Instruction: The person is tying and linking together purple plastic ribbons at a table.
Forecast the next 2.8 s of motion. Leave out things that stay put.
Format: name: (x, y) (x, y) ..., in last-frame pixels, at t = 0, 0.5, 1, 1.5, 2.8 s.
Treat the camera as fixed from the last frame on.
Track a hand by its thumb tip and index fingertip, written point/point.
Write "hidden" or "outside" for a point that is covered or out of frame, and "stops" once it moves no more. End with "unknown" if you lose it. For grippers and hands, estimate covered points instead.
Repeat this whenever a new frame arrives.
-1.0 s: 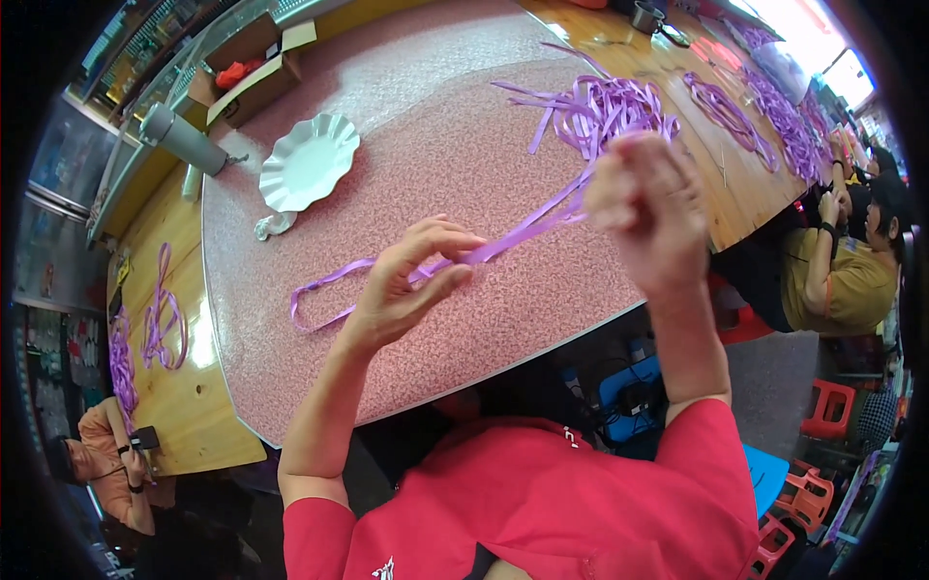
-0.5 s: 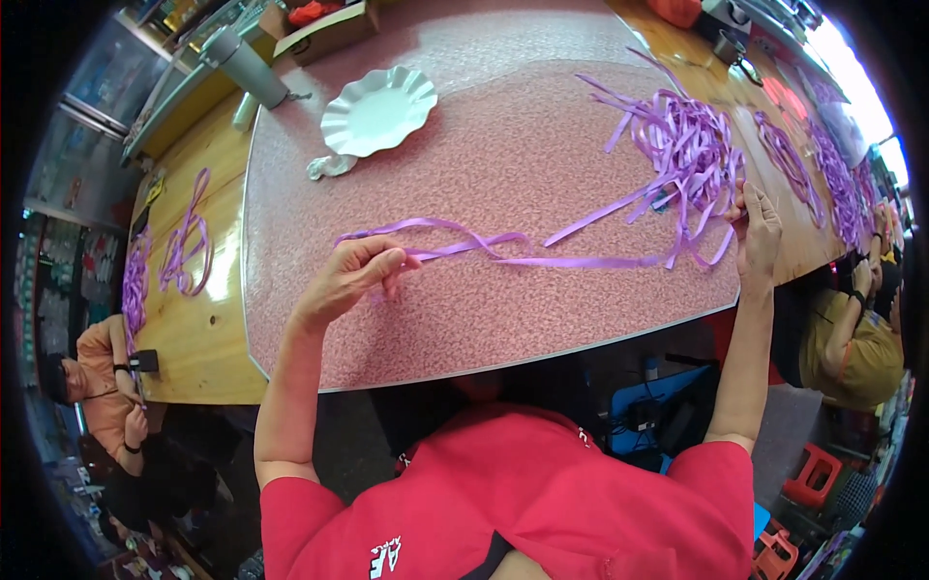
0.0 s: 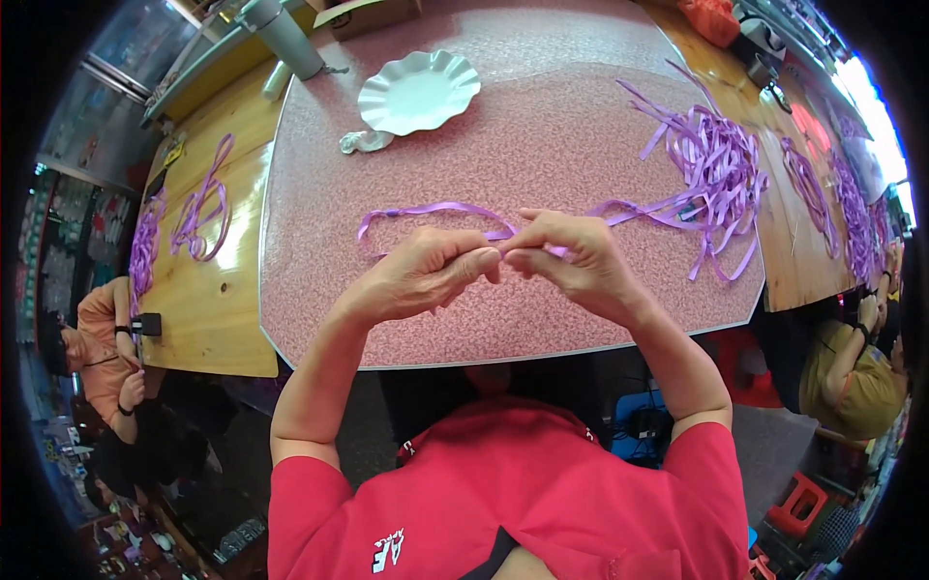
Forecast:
long purple plastic ribbon: (501, 236) (481, 236) (481, 240) (490, 242) (507, 235)
left hand: (494, 255)/(487, 281) (463, 241)/(477, 256) (471, 249)/(484, 267) (492, 261)/(493, 232) (502, 258)/(499, 228)
right hand: (518, 267)/(508, 250) (503, 250)/(500, 210) (490, 264)/(486, 247) (506, 254)/(505, 243) (524, 244)/(523, 232)

